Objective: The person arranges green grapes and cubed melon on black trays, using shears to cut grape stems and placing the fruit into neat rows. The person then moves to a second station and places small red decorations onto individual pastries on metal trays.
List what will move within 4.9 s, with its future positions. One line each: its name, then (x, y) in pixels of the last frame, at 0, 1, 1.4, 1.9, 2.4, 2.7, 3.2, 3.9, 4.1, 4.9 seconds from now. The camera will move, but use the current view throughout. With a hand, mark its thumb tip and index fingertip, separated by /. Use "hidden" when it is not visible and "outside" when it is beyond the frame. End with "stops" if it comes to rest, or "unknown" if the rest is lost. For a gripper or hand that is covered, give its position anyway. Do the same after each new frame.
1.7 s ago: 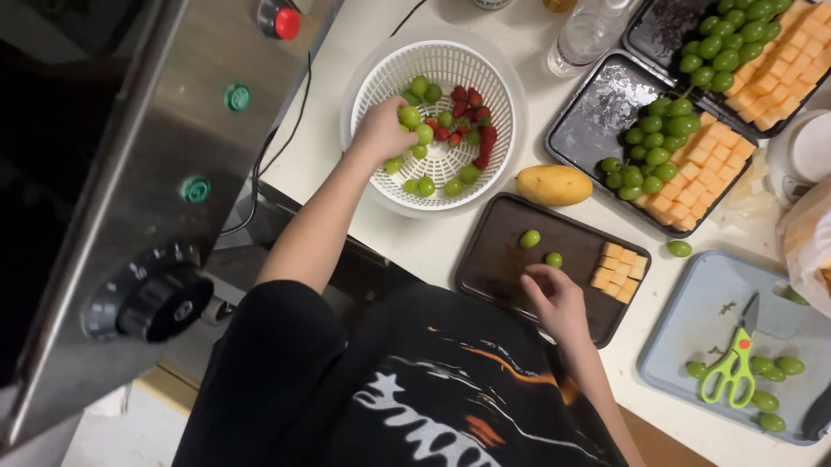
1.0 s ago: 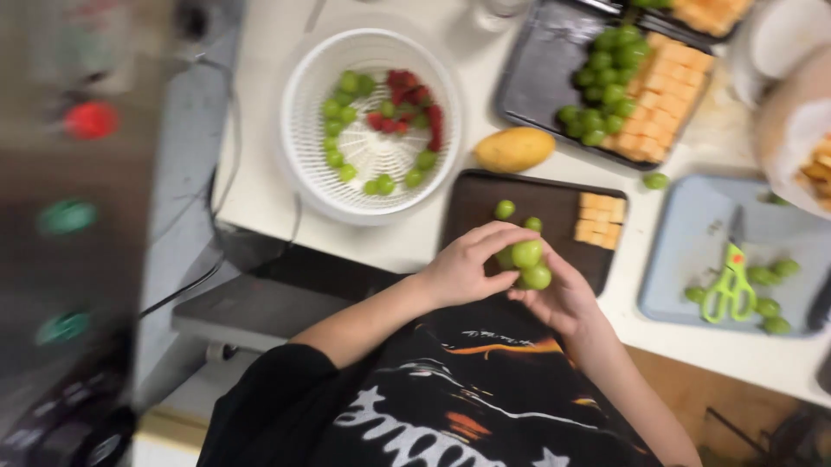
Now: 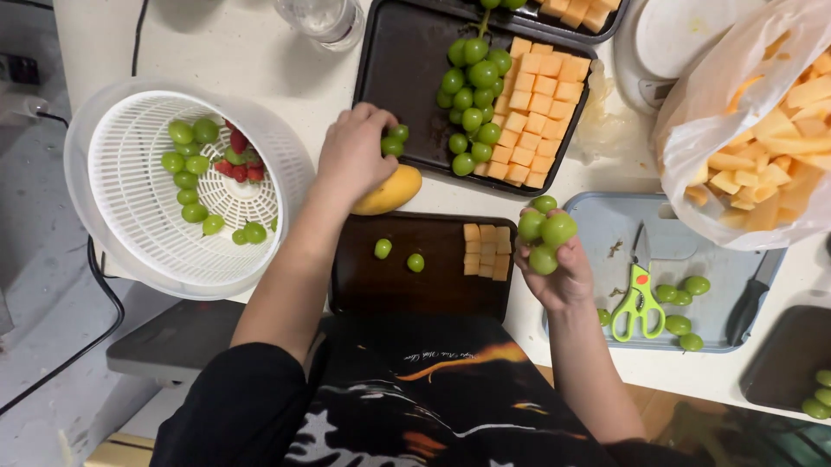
cluster of large green grapes: (545, 233) (545, 231) (533, 207) (462, 141) (453, 137) (443, 136) (452, 139) (441, 135) (424, 132) (405, 141)
sprig of three green grapes: (393, 140) (373, 125) stops
small sprig of green grapes: (467, 147) (461, 149) (439, 203) (419, 223) stops
left hand: (389, 157)/(394, 128) (466, 166)/(456, 138) (439, 224)/(436, 203) (445, 132)/(449, 119) (438, 138)/(439, 114) (429, 136)/(431, 112) (443, 148)/(443, 122) (425, 134)/(424, 130) (406, 133)/(406, 128) (386, 141)/(386, 134)
right hand: (563, 255)/(551, 217) (562, 249)/(556, 217) (539, 224)/(548, 190) (446, 157)/(459, 123) (458, 160)/(465, 122) (446, 162)/(453, 122) (475, 168)/(470, 139) (460, 168)/(463, 133) (457, 164)/(451, 131) (443, 162)/(425, 133)

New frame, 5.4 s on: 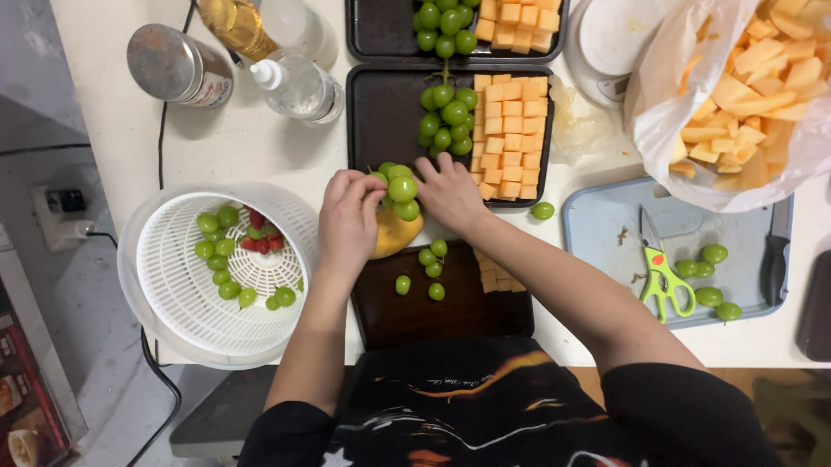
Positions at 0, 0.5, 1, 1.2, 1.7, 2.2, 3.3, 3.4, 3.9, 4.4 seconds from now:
cluster of large green grapes: (399, 189) (401, 182) (438, 176) (450, 180) (456, 177) (453, 172) (443, 173) (438, 165) (448, 165) (445, 168)
single green grape: hidden hidden (451, 248) (478, 271) (482, 271) (488, 266) hidden hidden (492, 167) hidden
left hand: (378, 191)/(379, 186) (379, 184)/(379, 178) (424, 172)/(422, 170) (440, 182)/(437, 179) (445, 176)/(439, 165) (450, 166)/(431, 157) (438, 180)/(433, 163) (428, 167)/(417, 147) (433, 152)/(424, 133) (465, 187)/(459, 159)
right hand: (428, 189)/(413, 172) (429, 196)/(413, 179) (447, 258)/(443, 236) (470, 283)/(470, 262) (475, 283)/(475, 260) (481, 279)/(480, 257) (436, 193)/(428, 156) (440, 188)/(440, 146) (466, 171)/(480, 132) (466, 132)/(465, 120)

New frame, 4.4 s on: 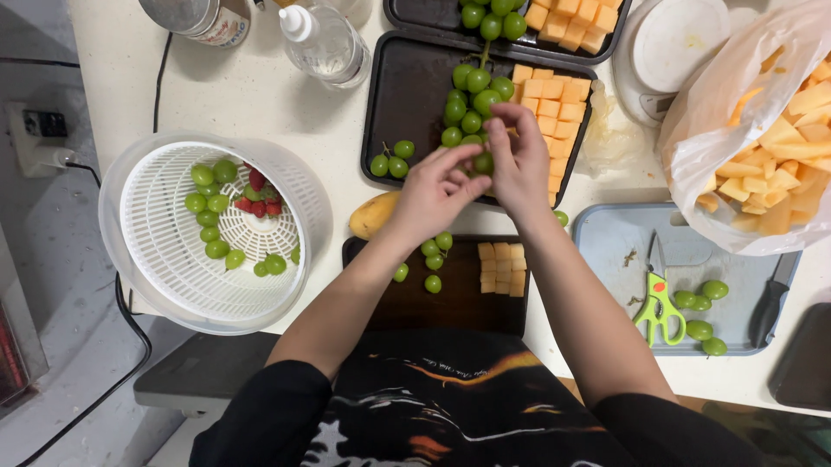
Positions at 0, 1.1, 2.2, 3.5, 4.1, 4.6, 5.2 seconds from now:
cluster of large green grapes: (467, 145) (467, 145) (467, 145) (458, 170) stops
green-handled kitchen shears: (658, 294) (658, 294) (654, 294) (705, 332) (487, 248) (488, 245) (484, 240)
single green grape: hidden (466, 241) (460, 268) stops
left hand: (482, 183)/(480, 153) (460, 250)/(462, 234) (439, 176)/(432, 148) (437, 175)/(433, 154) (436, 171)/(431, 154) stops
right hand: (493, 125)/(493, 111) (471, 270)/(475, 262) (634, 320)/(655, 321) (669, 367)/(664, 363) (511, 247)/(470, 287) (508, 249)/(475, 282) (498, 246)/(473, 283)

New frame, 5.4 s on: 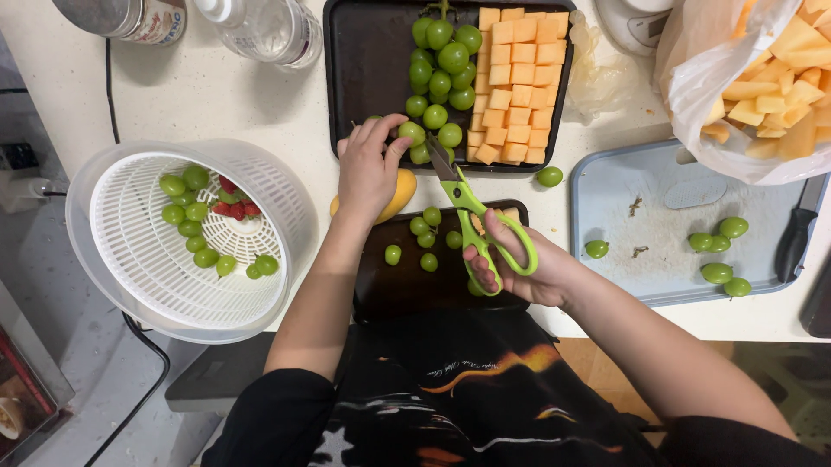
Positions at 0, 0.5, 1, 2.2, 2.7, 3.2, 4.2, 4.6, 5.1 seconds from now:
green-handled kitchen shears: (470, 209) (468, 207) (472, 211) (495, 262) (455, 212) (470, 212) (503, 225) (528, 238) (563, 250)
single pale green grape: (410, 134) (412, 135) (403, 129) (412, 271) stops
left hand: (411, 139)/(406, 121) (411, 142)/(406, 124) (400, 130)/(396, 118) (413, 129)/(411, 126) (426, 129)/(424, 133) (428, 147)/(425, 148) (404, 184)/(398, 185) (444, 242)/(439, 242) (414, 159)/(406, 163)
right hand: (491, 210)/(473, 257) (486, 205)/(468, 253) (486, 223)/(473, 258) (553, 259)/(512, 292) (518, 219)/(488, 264) (523, 227)/(494, 270) (546, 258)/(520, 287) (562, 269)/(530, 292) (551, 280)/(551, 288)

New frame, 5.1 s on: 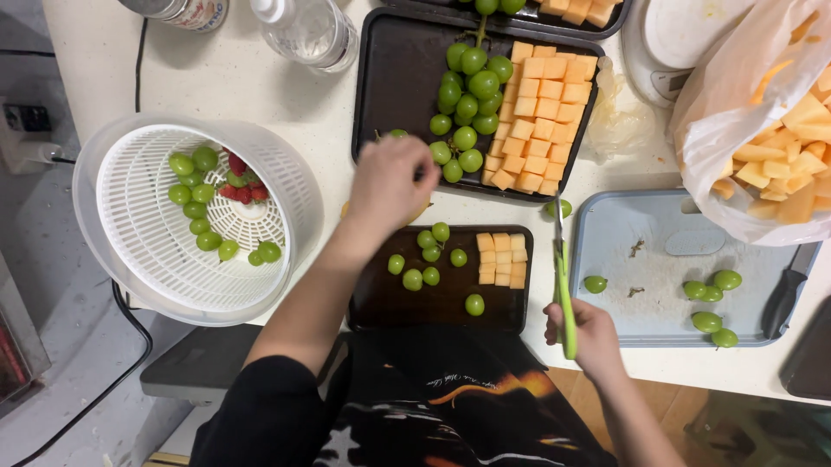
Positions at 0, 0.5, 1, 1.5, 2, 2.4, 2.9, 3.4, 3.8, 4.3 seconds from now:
sprig of three green grapes: (393, 136) (393, 136) (393, 136) (394, 150) (414, 145) (422, 139) (404, 134) (408, 129) (437, 158) hidden
green-handled kitchen shears: (562, 279) (546, 308) (543, 278) stops
single green grape: (558, 209) (558, 209) (558, 209) (560, 213) (486, 154) (487, 151) (488, 147) hidden hidden hidden
left hand: (431, 172)/(422, 174) (439, 134)/(446, 127) (442, 155)/(442, 143) (401, 151)/(401, 135) (423, 155)/(418, 130) (431, 148)/(429, 126) (417, 156)/(399, 113) (411, 145)/(390, 104) (449, 151)/(456, 137) (441, 155)/(446, 138)
right hand: (546, 307)/(544, 315) (537, 342)/(541, 337) (536, 311)/(546, 292) (552, 223)/(569, 205) (489, 168)/(488, 143) (491, 176)/(495, 146) (495, 167)/(497, 144) (467, 182)/(477, 155) (466, 174)/(472, 139) (474, 179)/(461, 150)

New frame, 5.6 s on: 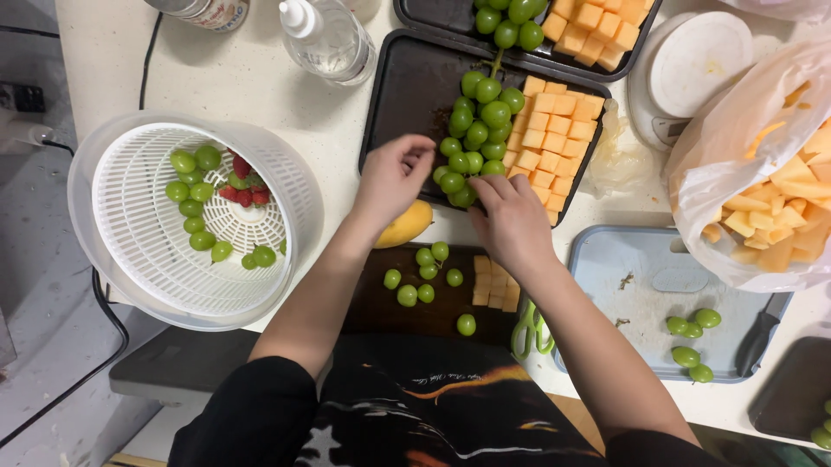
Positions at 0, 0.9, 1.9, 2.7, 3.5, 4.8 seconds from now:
small sprig of green grapes: (431, 259) (430, 257) (441, 219) (470, 157) hidden hidden
left hand: (431, 155)/(433, 145) (413, 254)/(415, 240) (457, 226)/(453, 201) (459, 176)/(476, 150) (425, 172)/(425, 156) (650, 333)/(667, 306)
right hand: (473, 213)/(472, 181) (492, 334)/(498, 316) (480, 364)/(490, 349) (500, 315)/(504, 301) (503, 319)/(508, 304) (630, 403)/(635, 389)

